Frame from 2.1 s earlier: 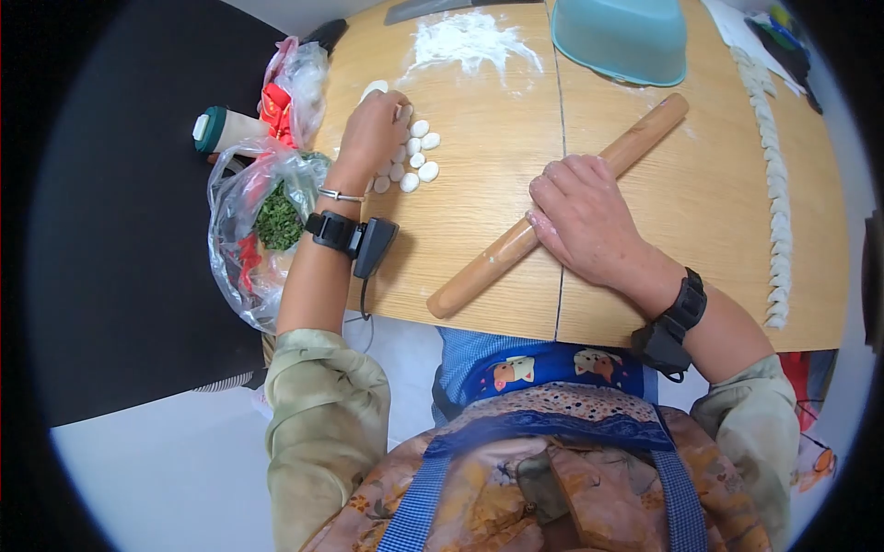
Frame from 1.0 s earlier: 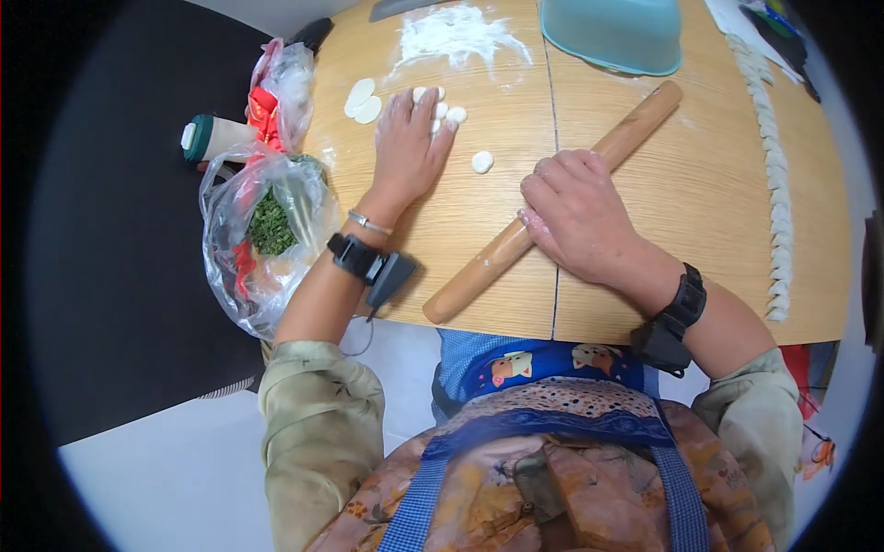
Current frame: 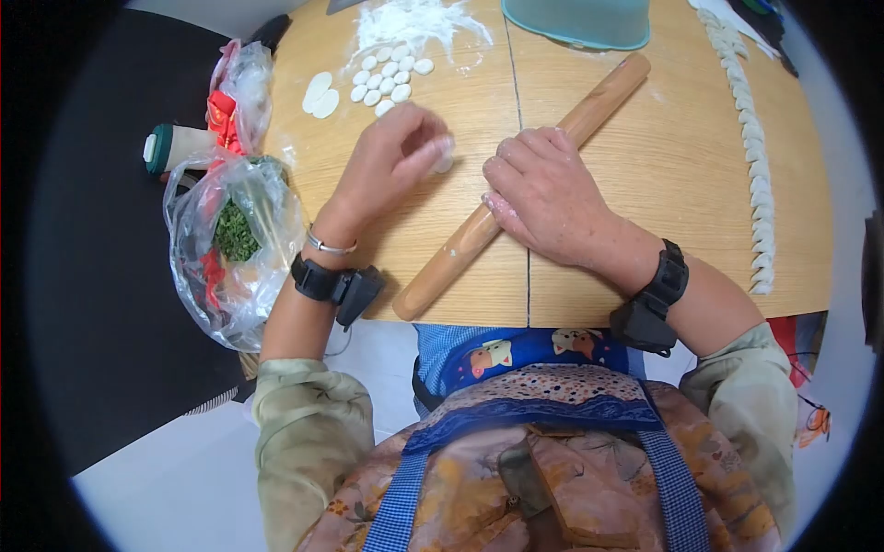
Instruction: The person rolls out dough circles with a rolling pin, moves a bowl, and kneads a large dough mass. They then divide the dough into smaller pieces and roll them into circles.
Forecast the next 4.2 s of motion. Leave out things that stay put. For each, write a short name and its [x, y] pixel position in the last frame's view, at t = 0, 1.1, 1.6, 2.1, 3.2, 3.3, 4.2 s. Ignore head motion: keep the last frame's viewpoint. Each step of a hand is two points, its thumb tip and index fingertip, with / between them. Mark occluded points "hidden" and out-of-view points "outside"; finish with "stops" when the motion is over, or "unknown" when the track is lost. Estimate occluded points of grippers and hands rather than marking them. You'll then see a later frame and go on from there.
wooden rolling pin: [525, 185] [525, 186] [524, 189] [516, 186] [490, 160] [491, 169] [480, 147]
white dough circle: [442, 157] hidden [439, 169] [431, 185] [426, 176] [426, 186] hidden
left hand: [446, 148]/[440, 139] [476, 98]/[462, 89] [442, 165]/[435, 154] [437, 178]/[433, 170] [434, 166]/[431, 159] [434, 176]/[428, 168] [430, 156]/[426, 157]
right hand: [490, 200]/[498, 183] [490, 199]/[499, 184] [489, 198]/[497, 181] [490, 180]/[499, 168] [457, 142]/[446, 129] [472, 164]/[461, 153] [433, 123]/[438, 114]

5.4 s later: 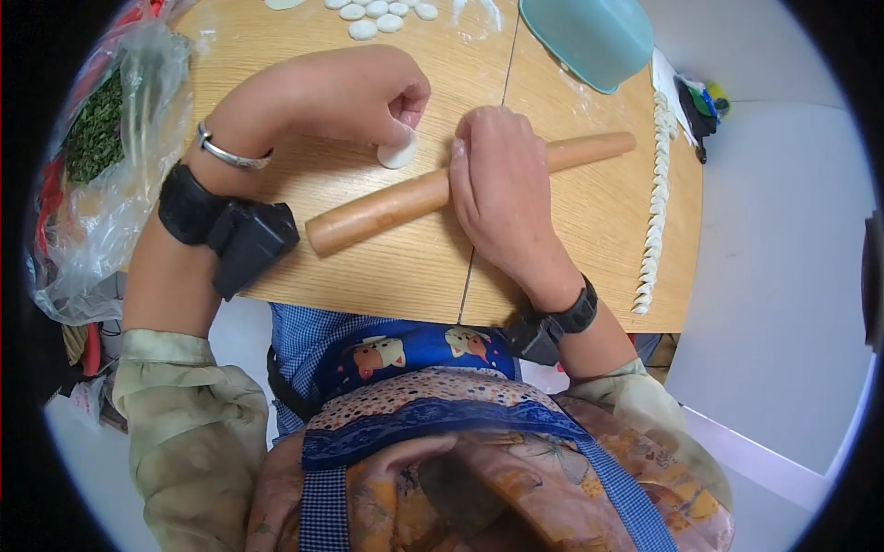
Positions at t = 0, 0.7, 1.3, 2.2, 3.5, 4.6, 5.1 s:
wooden rolling pin: [483, 175] [473, 142] [480, 163] [482, 168] [468, 137] [474, 141] [484, 166]
right hand: [456, 151]/[467, 141] [439, 78]/[446, 69] [444, 115]/[454, 103] [446, 132]/[454, 118] [428, 84]/[438, 75] [446, 83]/[452, 73] [456, 135]/[465, 126]

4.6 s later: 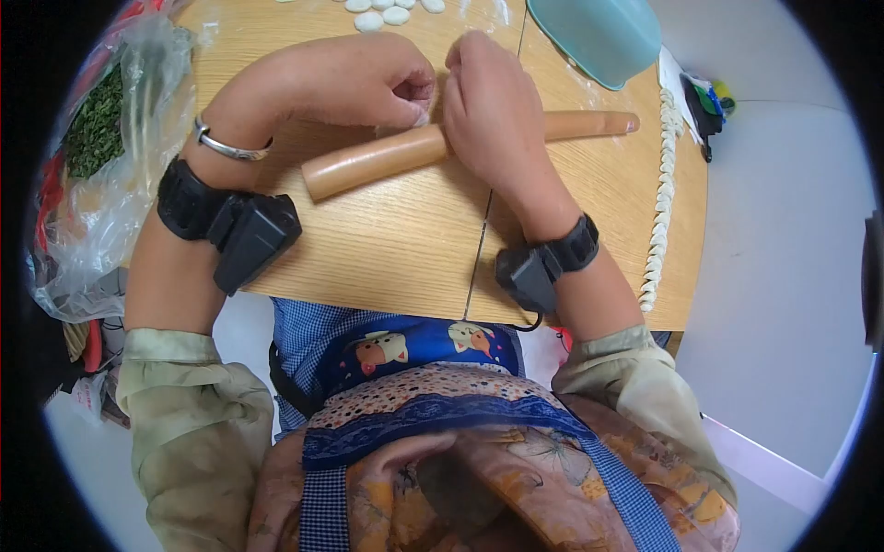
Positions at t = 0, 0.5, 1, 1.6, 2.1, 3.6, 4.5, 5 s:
wooden rolling pin: [481, 135] [490, 161] [478, 119] [490, 144] [485, 136] [489, 133] [488, 132] [489, 140]
white dough circle: [405, 130] [405, 133] [405, 132] [405, 131] [403, 125] [427, 116] [413, 116] [410, 121]
left hand: [419, 112]/[399, 108] [410, 115]/[403, 110] [419, 96]/[406, 93] [411, 115]/[398, 116] [404, 117]/[402, 108] [435, 99]/[416, 100] [423, 97]/[410, 93] [412, 97]/[407, 90]
right hand: [453, 76]/[459, 66] [462, 128]/[472, 120] [444, 55]/[454, 52] [456, 102]/[469, 93] [454, 86]/[465, 83] [472, 82]/[486, 79] [456, 91]/[473, 88] [457, 112]/[481, 108]

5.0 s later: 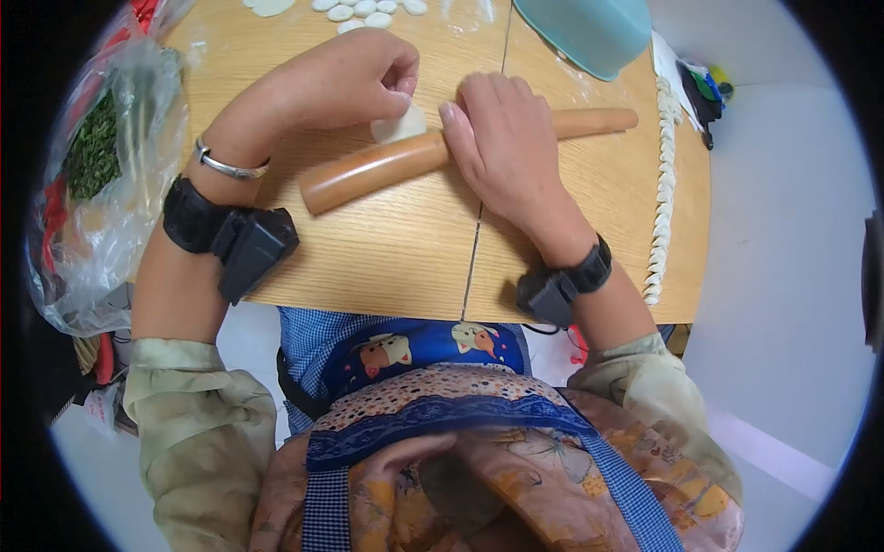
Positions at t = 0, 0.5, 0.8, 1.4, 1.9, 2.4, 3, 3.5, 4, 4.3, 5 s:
wooden rolling pin: [478, 139] [471, 118] [471, 119] [477, 130] [471, 124] [474, 130] [475, 139] [471, 119] [470, 128] [480, 143] [469, 120]
left hand: [398, 102]/[393, 95] [417, 91]/[396, 103] [412, 100]/[397, 96] [417, 80]/[388, 93] [401, 104]/[389, 99] [413, 97]/[395, 103] [398, 108]/[392, 100] [425, 85]/[401, 97] [396, 104]/[391, 99] [398, 105]/[396, 100] [394, 99]/[388, 95]
right hand: [443, 113]/[468, 108] [431, 74]/[449, 70] [429, 76]/[452, 77] [431, 108]/[444, 80] [425, 97]/[445, 67] [435, 101]/[444, 65] [441, 123]/[450, 77] [431, 88]/[441, 56] [434, 104]/[443, 61] [450, 146]/[460, 96] [427, 100]/[438, 57]

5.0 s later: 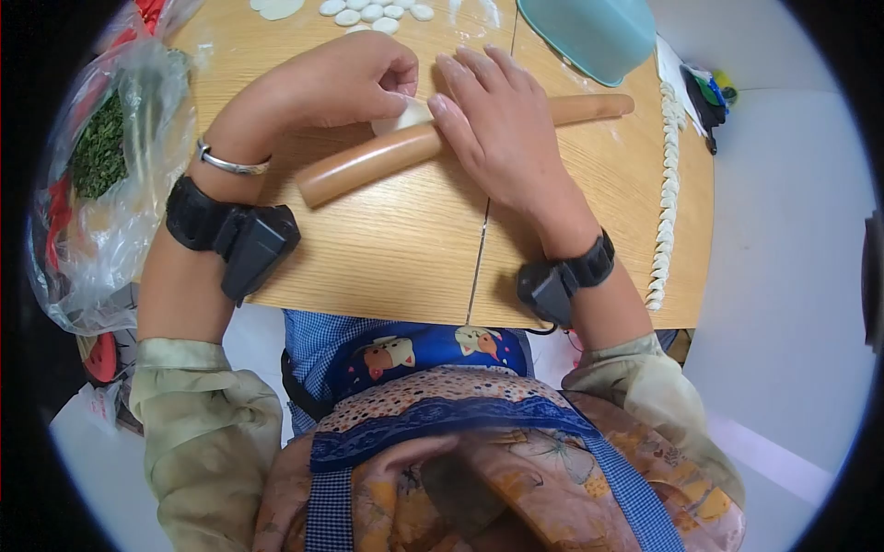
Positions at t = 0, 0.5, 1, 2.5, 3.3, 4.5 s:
wooden rolling pin: [475, 127] [479, 130] [475, 128] [479, 140] [480, 156] [479, 151]
white dough circle: [401, 119] [394, 123] [394, 123] [400, 127] [402, 134] [424, 130]
left hand: [401, 105]/[395, 100] [420, 76]/[386, 101] [402, 107]/[392, 104] [417, 89]/[394, 103] [404, 112]/[400, 106] [406, 111]/[392, 98]
right hand: [434, 107]/[445, 63] [434, 116]/[449, 70] [429, 108]/[445, 60] [437, 135]/[453, 83] [451, 176]/[470, 111] [449, 173]/[464, 104]

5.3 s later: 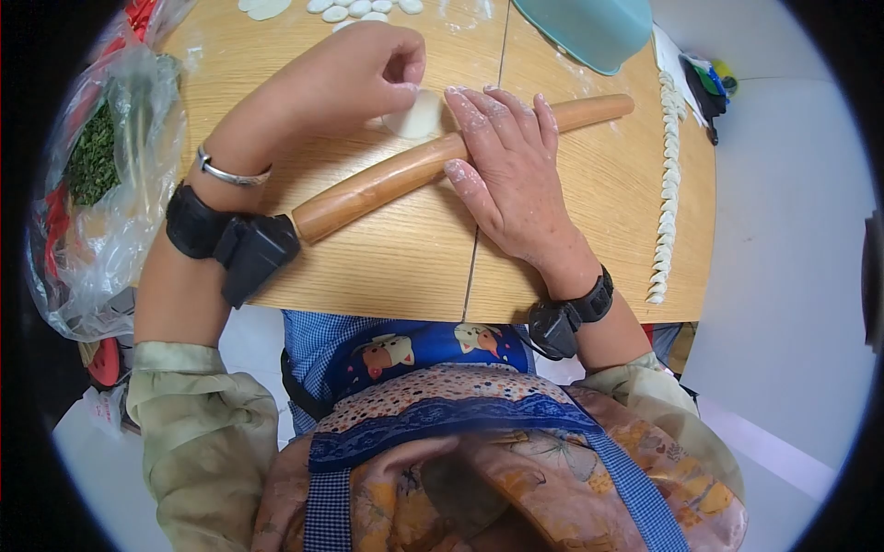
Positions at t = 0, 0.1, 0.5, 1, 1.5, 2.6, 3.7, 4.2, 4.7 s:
wooden rolling pin: [472, 142] [472, 142] [470, 142] [455, 101] [469, 143] [469, 143] [461, 134] [464, 132] [450, 101]
white dough circle: [413, 115] [408, 112] [400, 124] [395, 119] [390, 113] [396, 108] [400, 117] [391, 116] hidden
left hand: [406, 95]/[406, 82] [405, 95]/[412, 79] [398, 112]/[397, 101] [406, 81]/[391, 83] [396, 93]/[382, 89] [396, 113]/[412, 102] [379, 101]/[381, 91] [413, 73]/[383, 91] [399, 80]/[382, 85]
right hand: [444, 166]/[454, 98] [445, 167]/[456, 98] [441, 163]/[455, 99] [389, 75]/[423, 30] [443, 171]/[464, 98] [440, 177]/[458, 99] [428, 161]/[450, 81] [426, 165]/[453, 84] [389, 85]/[422, 23]

